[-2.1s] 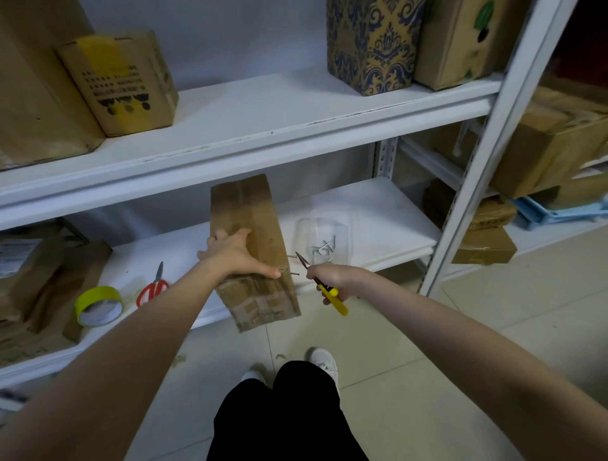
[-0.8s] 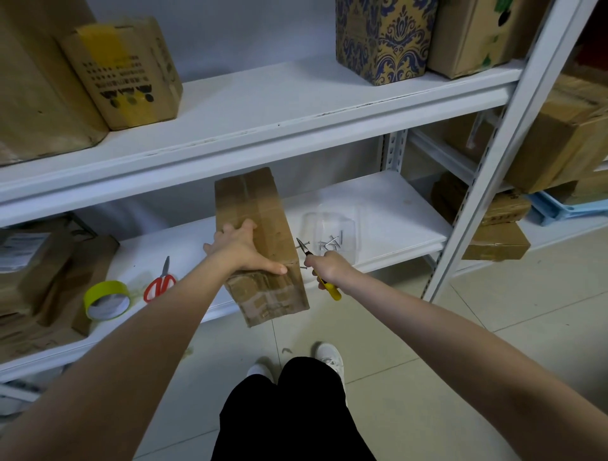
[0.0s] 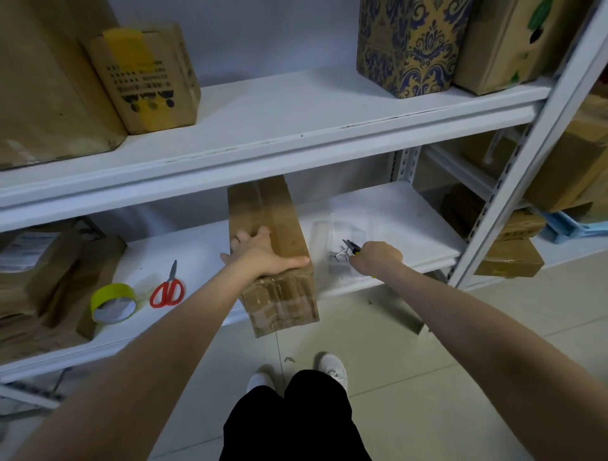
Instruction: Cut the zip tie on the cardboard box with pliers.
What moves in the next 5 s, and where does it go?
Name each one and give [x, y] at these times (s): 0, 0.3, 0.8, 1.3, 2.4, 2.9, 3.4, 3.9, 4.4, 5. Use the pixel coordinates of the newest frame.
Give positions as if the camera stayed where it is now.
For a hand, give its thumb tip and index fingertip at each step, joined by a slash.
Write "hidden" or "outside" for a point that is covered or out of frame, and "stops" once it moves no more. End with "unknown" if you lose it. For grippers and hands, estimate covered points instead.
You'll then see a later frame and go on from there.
yellow-handled pliers: [357, 250] [340, 264] [346, 308] [329, 303] [357, 275] [362, 246] [346, 233] [342, 242] [363, 255] [345, 238]
small metal nail: [315, 281] [315, 281] [315, 281] hidden [337, 258] [348, 232] hidden hidden hidden hidden
left hand: [308, 261]/[269, 235] [292, 246]/[275, 236] [291, 251]/[270, 242] [320, 267]/[273, 238] [322, 275]/[274, 243] [306, 247]/[274, 228] [310, 242]/[277, 218] [311, 242]/[277, 216] [317, 250]/[277, 221] [301, 256]/[265, 230]
right hand: [355, 254]/[365, 261] [330, 264]/[339, 273] [331, 301]/[340, 309] [316, 290]/[319, 300] [347, 273]/[357, 283] [356, 245]/[361, 254] [345, 238]/[353, 245] [338, 236]/[345, 228] [325, 259]/[326, 251] [353, 242]/[349, 240]

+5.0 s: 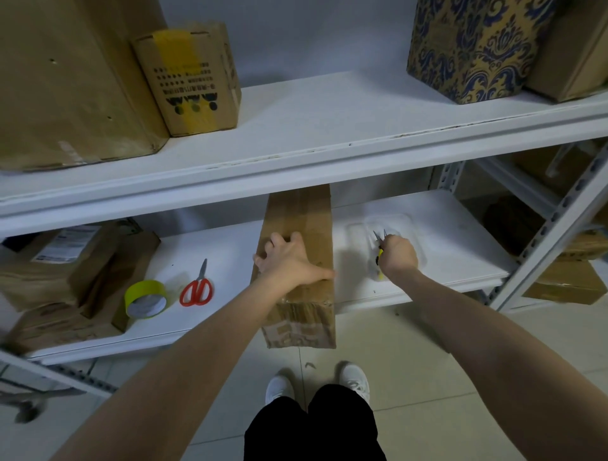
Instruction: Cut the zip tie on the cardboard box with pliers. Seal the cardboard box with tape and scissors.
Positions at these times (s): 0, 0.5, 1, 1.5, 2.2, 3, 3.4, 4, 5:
yellow tape roll: [145, 298] [145, 298] [145, 298] [145, 298] [145, 298] [156, 305] [160, 309] hidden [140, 295]
red-handled scissors: [198, 287] [198, 287] [198, 287] [198, 287] [198, 287] [190, 286] [189, 287] [183, 282] [188, 288]
left hand: [337, 271]/[299, 238] [307, 271]/[263, 253] [262, 273]/[264, 290] [249, 280]/[251, 276] [181, 292]/[184, 292] [166, 284]/[163, 280] [168, 290]/[163, 295] [162, 277]/[156, 275] [160, 266]/[150, 271]
right hand: [390, 256]/[385, 253] [324, 295]/[331, 332] [322, 277]/[341, 272] [314, 290]/[337, 274] [225, 280]/[219, 262] [189, 274]/[185, 273] [189, 280]/[184, 278] [192, 278]/[186, 278] [175, 284]/[183, 283]

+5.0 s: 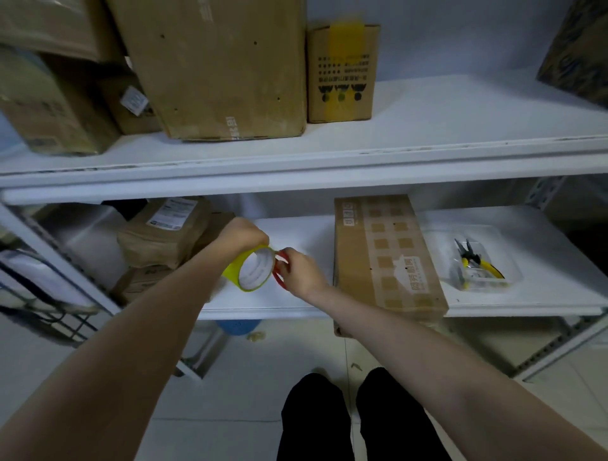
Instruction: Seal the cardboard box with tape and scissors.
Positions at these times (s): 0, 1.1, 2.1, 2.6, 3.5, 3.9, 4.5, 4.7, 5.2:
taped brown cardboard box: [385, 261] [385, 261] [385, 261] [385, 261] [385, 261] [385, 261] [383, 264] [384, 261] [366, 256]
yellow tape roll: [250, 267] [351, 262] [338, 270] [320, 276] [328, 272] [313, 253] [322, 269] [321, 273] [324, 292]
red-handled scissors: [281, 268] [438, 119] [450, 123] stops
left hand: [267, 243]/[260, 246] [374, 223]/[364, 231] [363, 236]/[350, 223] [353, 252]/[332, 258] [354, 266]/[341, 251] [360, 262]/[370, 264] [343, 254]/[330, 256] [336, 258]/[328, 264] [343, 272]/[334, 270]
right hand: [278, 262]/[282, 262] [454, 122]/[448, 108] [387, 226]/[390, 235] [375, 240]/[375, 245] [378, 259]/[381, 270] [379, 258]/[393, 253] [349, 301]/[372, 265] [333, 314]/[366, 263] [349, 304]/[365, 260]

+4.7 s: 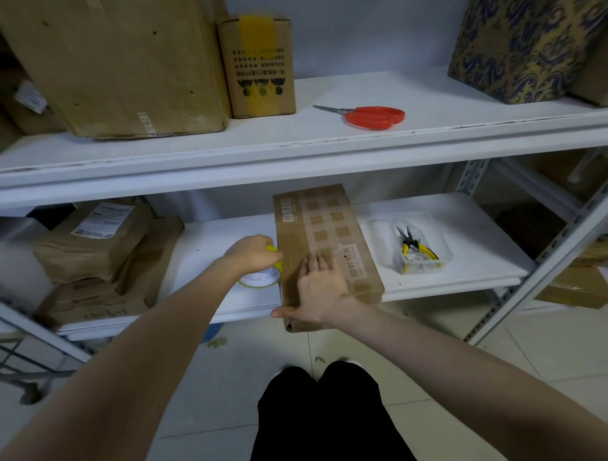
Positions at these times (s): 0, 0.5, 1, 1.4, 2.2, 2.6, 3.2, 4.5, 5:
taped brown cardboard box: [326, 253] [309, 249] [288, 246] [289, 244] [291, 246] stops
yellow tape roll: [261, 270] [265, 288] [277, 305] [276, 308] [265, 289] [268, 292] [265, 295] [269, 302] [264, 302]
red-handled scissors: [367, 116] [367, 116] [367, 116] [367, 116] [367, 116] [353, 115] [354, 122] [329, 295] [321, 292]
left hand: [277, 253]/[270, 260] [285, 267]/[277, 266] [287, 283]/[283, 281] [291, 285]/[289, 285] [280, 263]/[279, 268] [285, 258]/[282, 265] [283, 268]/[273, 271] [284, 273]/[285, 273] [281, 274]/[280, 271]
right hand: [275, 310]/[308, 256] [292, 298]/[307, 254] [304, 286]/[304, 247] [289, 272]/[301, 257] [330, 267]/[302, 247] [364, 139]/[355, 125] [364, 115]/[382, 113] [309, 282]/[334, 310] [305, 284]/[322, 305]

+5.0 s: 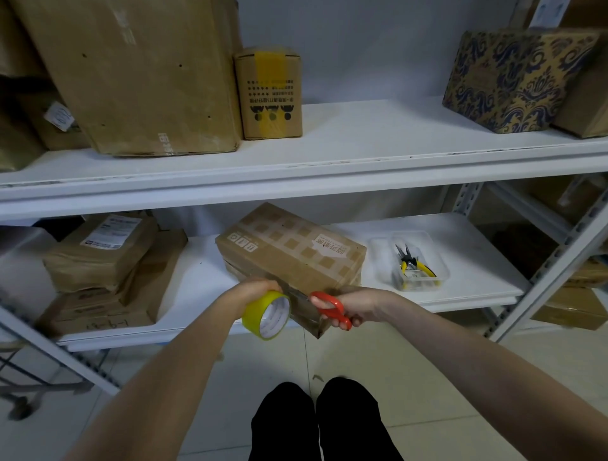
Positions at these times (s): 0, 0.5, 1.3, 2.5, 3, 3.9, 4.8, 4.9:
taped brown cardboard box: [292, 260] [292, 260] [292, 260] [292, 260] [292, 260] [306, 268] [308, 273] [308, 273]
yellow tape roll: [266, 315] [255, 303] [269, 311] [274, 291] [259, 303] [255, 298] [260, 313] [264, 312]
red-handled scissors: [323, 305] [325, 311] [344, 255] [373, 150] [379, 146] stops
left hand: [284, 287]/[283, 285] [269, 287]/[265, 291] [288, 286]/[290, 288] [289, 258]/[291, 262] [279, 273]/[280, 276] [270, 264]/[269, 268] [276, 280]/[277, 284] [280, 281]/[280, 285]
right hand: [308, 296]/[323, 318] [307, 310]/[333, 317] [336, 254]/[355, 245] [371, 150]/[391, 151] [321, 180]/[314, 183] [327, 276]/[351, 262] [285, 279]/[288, 294] [282, 283]/[288, 295]

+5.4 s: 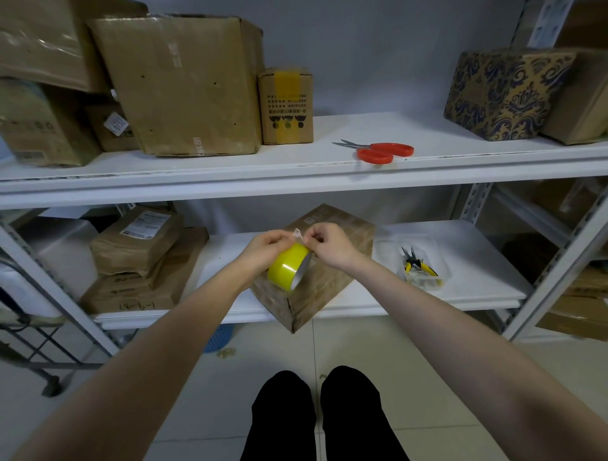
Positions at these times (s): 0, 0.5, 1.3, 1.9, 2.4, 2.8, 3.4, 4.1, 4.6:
yellow tape roll: [290, 265] [342, 277] [302, 273] [253, 273] [238, 272] [245, 270] [252, 263] [256, 270] [263, 264]
left hand: [295, 239]/[294, 232] [304, 295]/[293, 271] [309, 252]/[304, 257] [276, 246]/[264, 247] [260, 252]/[253, 252] [260, 250]/[253, 247] [274, 256]/[272, 252] [273, 265]/[268, 268] [268, 261]/[273, 255]
right hand: [303, 239]/[304, 245] [350, 254]/[350, 257] [314, 250]/[316, 257] [292, 233]/[291, 239] [281, 249]/[283, 255] [285, 253]/[284, 260] [291, 255]/[293, 257] [286, 259]/[291, 250] [278, 275]/[278, 266]

